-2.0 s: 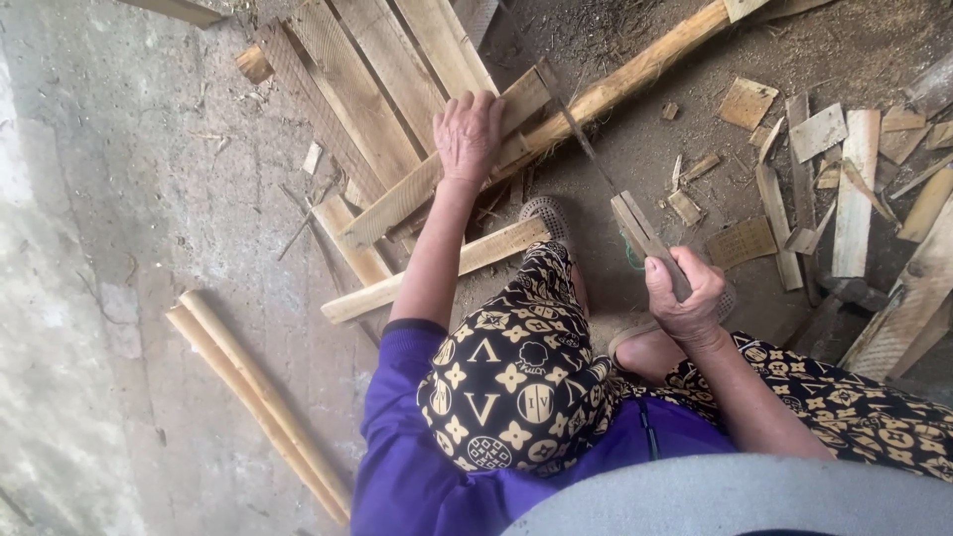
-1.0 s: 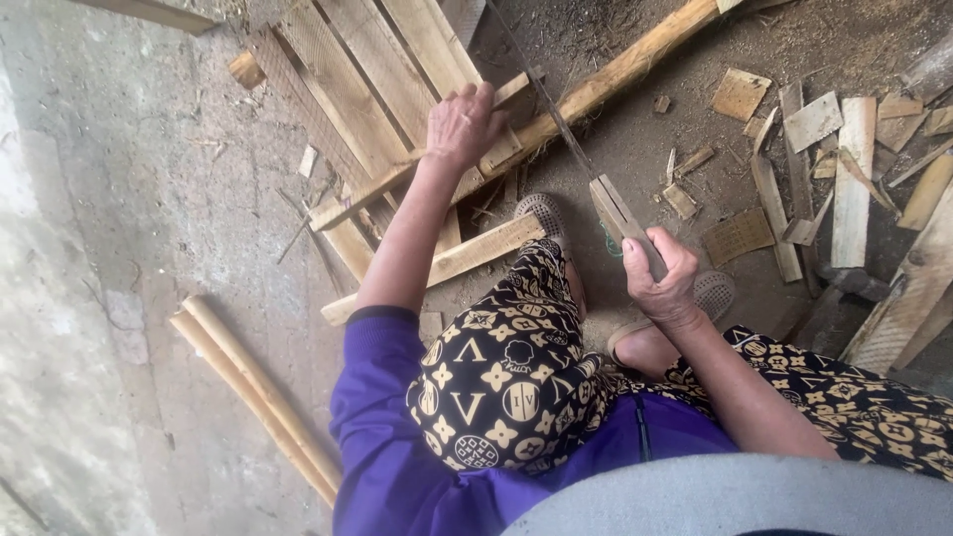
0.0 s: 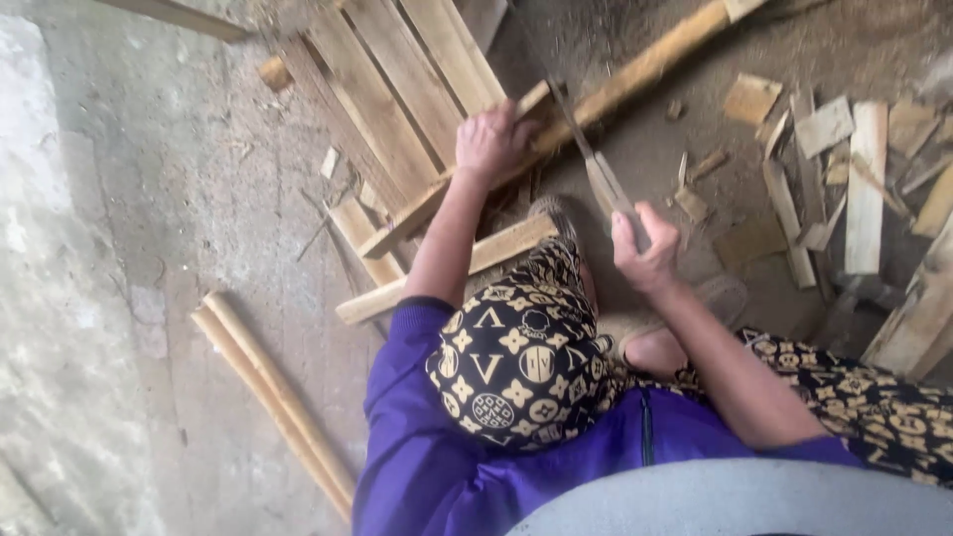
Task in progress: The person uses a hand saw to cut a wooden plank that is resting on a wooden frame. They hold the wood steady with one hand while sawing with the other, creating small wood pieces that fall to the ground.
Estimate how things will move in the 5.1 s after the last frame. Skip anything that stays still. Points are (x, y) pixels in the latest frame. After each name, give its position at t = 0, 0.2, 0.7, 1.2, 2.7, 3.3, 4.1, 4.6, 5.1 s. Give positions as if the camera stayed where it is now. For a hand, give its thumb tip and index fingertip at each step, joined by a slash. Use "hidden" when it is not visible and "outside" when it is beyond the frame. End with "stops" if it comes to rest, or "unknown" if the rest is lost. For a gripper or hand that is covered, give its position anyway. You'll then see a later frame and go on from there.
hand saw with wooden handle: (578, 137) (612, 191) (608, 174) (600, 161) (646, 116) (646, 116) (641, 116) (684, 102) (617, 134)
flat wooden plank with a notched end: (454, 173) (449, 160) (458, 161) (457, 168) (522, 213) (524, 226) (459, 143) (467, 140) (464, 134)
left hand: (530, 110)/(509, 109) (520, 113)/(510, 107) (535, 107)/(513, 107) (541, 121)/(516, 111) (604, 178)/(590, 181) (611, 189)/(595, 185) (519, 115)/(511, 108) (541, 103)/(527, 99) (543, 106)/(530, 100)
right hand: (624, 209)/(631, 228) (653, 268)/(661, 286) (644, 258)/(650, 280) (652, 244)/(656, 258) (621, 178)/(625, 158) (628, 185)/(628, 161) (652, 237)/(664, 212) (685, 204)/(695, 198) (667, 227)/(680, 225)

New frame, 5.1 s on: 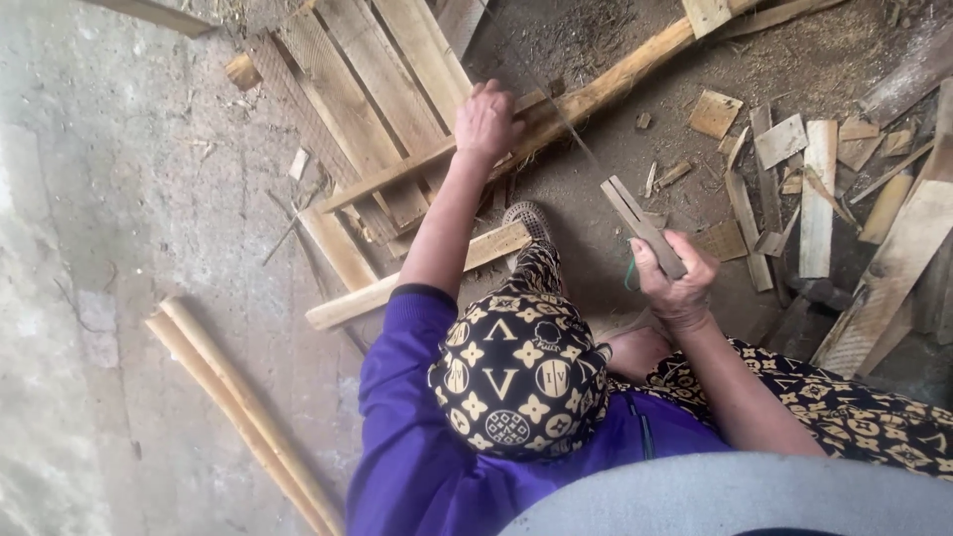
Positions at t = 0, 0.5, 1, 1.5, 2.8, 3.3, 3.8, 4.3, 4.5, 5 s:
hand saw with wooden handle: (590, 156) (579, 161) (592, 167) (583, 169) (580, 169) (716, 146) (668, 138) (670, 146) (679, 134) (680, 127)
flat wooden plank with a notched end: (441, 150) (441, 150) (438, 164) (437, 162) (447, 178) (504, 140) (500, 142) (503, 140) stops
left hand: (518, 126)/(507, 120) (519, 122)/(507, 116) (504, 132)/(504, 119) (517, 130)/(509, 119) (512, 125)/(505, 110) (592, 106)/(584, 91) (602, 110)/(571, 96) (594, 106)/(573, 99) (598, 106)/(573, 99) (583, 119)/(562, 88)
right hand: (637, 245)/(649, 244) (619, 254)/(628, 265) (629, 255)/(655, 269) (627, 254)/(645, 266) (621, 253)/(634, 267) (701, 254)/(706, 279) (677, 231)/(690, 253) (689, 239)/(706, 259) (706, 230)/(729, 253) (709, 223)/(741, 245)

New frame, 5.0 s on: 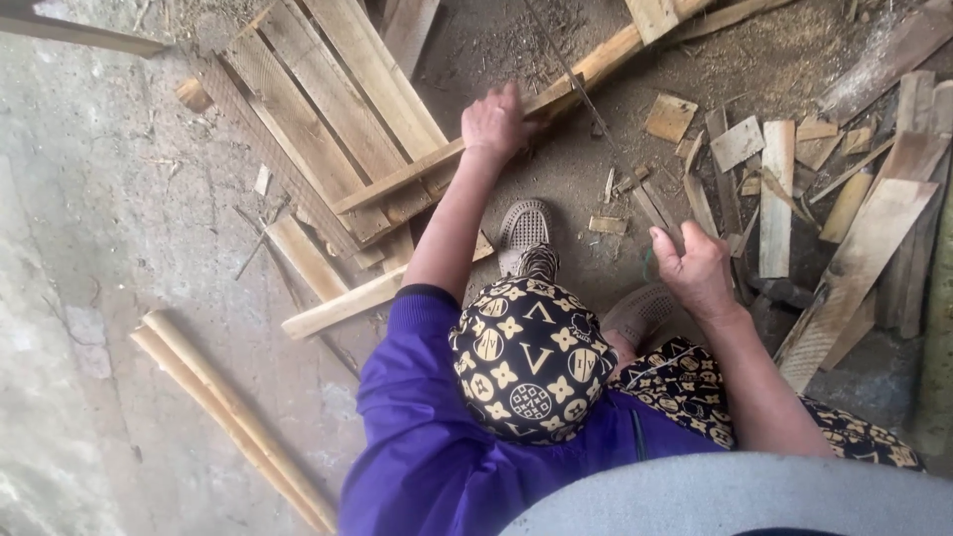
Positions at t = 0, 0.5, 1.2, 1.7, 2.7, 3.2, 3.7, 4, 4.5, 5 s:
hand saw with wooden handle: (614, 149) (610, 156) (609, 156) (619, 170) (626, 189) (603, 148) (590, 130) (615, 159) (651, 158) (625, 135)
flat wooden plank with a notched end: (457, 146) (455, 152) (454, 147) (457, 153) (457, 164) (458, 160) (457, 161) (457, 163) (470, 178) (474, 176)
left hand: (536, 129)/(514, 98) (533, 128)/(511, 111) (540, 122)/(512, 107) (536, 122)/(513, 108) (532, 133)/(517, 118) (519, 132)/(517, 107) (519, 122)/(518, 108) (518, 117)/(513, 106) (540, 128)/(517, 89) (542, 128)/(519, 88)
right hand: (654, 237)/(684, 259) (653, 240)/(681, 260) (655, 254)/(684, 277) (664, 261)/(687, 286) (671, 278)/(696, 301) (645, 234)/(671, 255) (639, 220)/(651, 242) (662, 246)/(676, 270) (675, 257)/(678, 286) (640, 226)/(647, 242)

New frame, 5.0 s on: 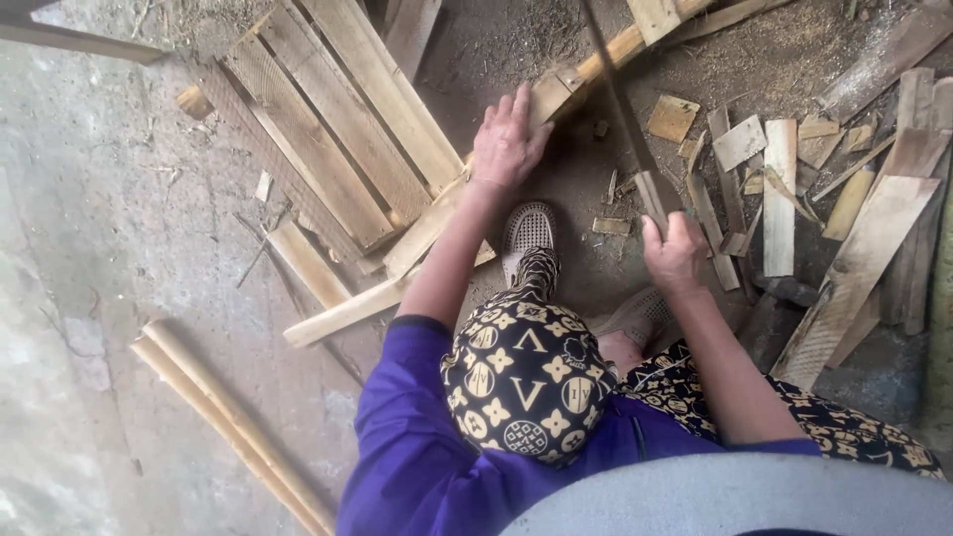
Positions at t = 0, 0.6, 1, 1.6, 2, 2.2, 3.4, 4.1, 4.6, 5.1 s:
hand saw with wooden handle: (631, 127) (616, 123) (610, 111) (610, 111) (610, 111) (610, 111) (615, 109) (629, 107) (720, 72) (684, 40)
flat wooden plank with a notched end: (479, 171) (513, 183) (504, 84) (520, 90) (533, 84) (534, 102) (446, 104) (487, 95) (525, 43) (524, 26)
left hand: (548, 120)/(524, 81) (521, 102)/(546, 121) (468, 23)/(509, 32) (474, 104)/(472, 85) (500, 154)/(492, 135) (492, 151)/(481, 131) (500, 70)/(491, 15) (538, 68)/outside (596, 26)/outside outside
right hand: (648, 218)/(656, 235) (619, 218)/(633, 203) (506, 204)/(552, 134) (520, 153)/(532, 90) (548, 124)/(539, 61) (534, 139)/(540, 114) (632, 212)/(654, 177) (663, 186)/(679, 181) (717, 169)/(710, 176) (691, 138)/(707, 124)

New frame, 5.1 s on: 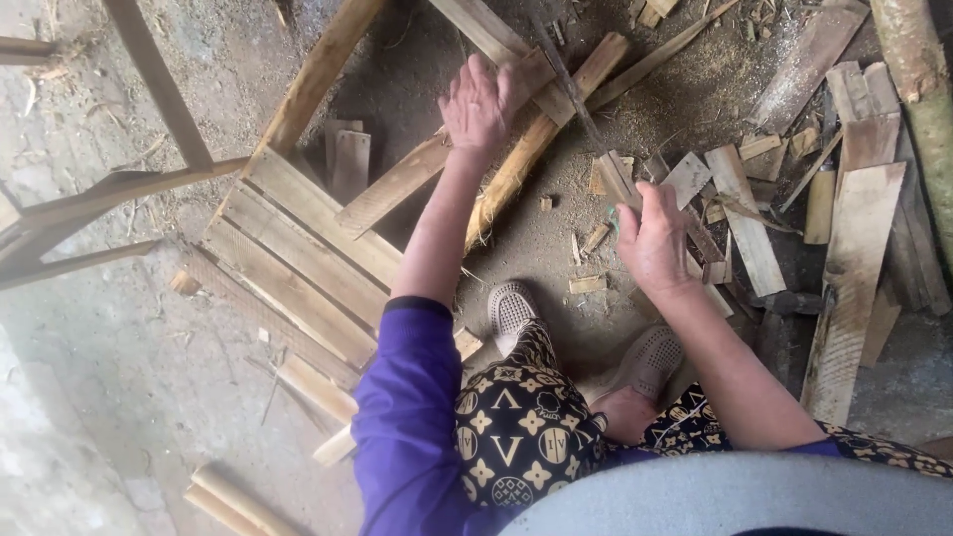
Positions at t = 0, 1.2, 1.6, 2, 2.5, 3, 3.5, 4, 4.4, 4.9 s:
hand saw with wooden handle: (587, 122) (587, 116) (567, 146) (608, 116) (610, 116) (587, 125) (613, 82) (624, 82) (632, 132) (645, 140)
flat wooden plank with a notched end: (444, 146) (445, 140) (440, 143) (446, 143) (441, 131) (454, 136) (443, 138) (436, 143) (439, 127) (443, 130)
left hand: (509, 70)/(489, 74) (500, 58)/(501, 104) (500, 59)/(500, 106) (503, 60)/(499, 105) (502, 58)/(496, 104) (506, 62)/(504, 97) (500, 58)/(497, 108) (497, 88)/(491, 72) (493, 44)/(487, 94) (502, 58)/(483, 66)
right hand: (624, 203)/(635, 188) (613, 239)/(620, 241) (602, 241)/(611, 257) (624, 235)/(628, 254) (625, 248)/(627, 265) (630, 229)/(628, 250) (605, 208)/(601, 222) (596, 202)/(589, 216) (620, 268)/(618, 290) (634, 284)/(640, 298)

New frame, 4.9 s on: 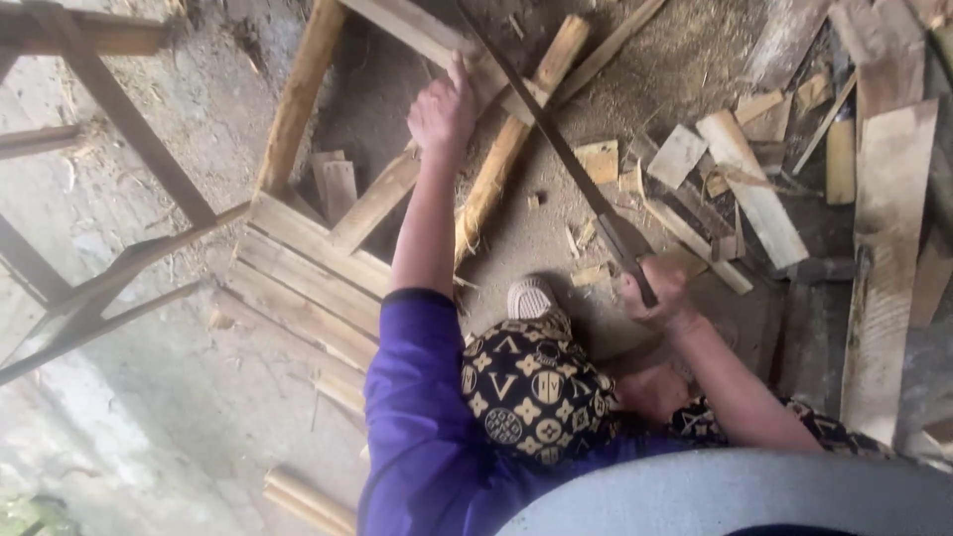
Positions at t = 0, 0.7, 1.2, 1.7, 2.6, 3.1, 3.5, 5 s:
hand saw with wooden handle: (573, 168) (582, 174) (595, 176) (606, 176) (563, 137) (538, 132) (555, 135) (563, 168)
flat wooden plank with a notched end: (418, 155) (422, 152) (427, 171) (445, 170) (424, 168) (446, 174) (457, 169) (451, 165)
left hand: (462, 75)/(450, 83) (445, 65)/(464, 113) (481, 83)/(474, 108) (485, 110)/(480, 107) (471, 116)/(469, 117) (503, 131)/(481, 126) (523, 131)/(502, 123) (494, 132)/(484, 138)
right hand: (628, 286)/(638, 298) (631, 280)/(633, 296) (664, 277)/(667, 301) (670, 276)/(680, 292) (626, 217)/(622, 217) (590, 226)/(602, 246) (614, 235)/(629, 252) (596, 255)/(597, 277)

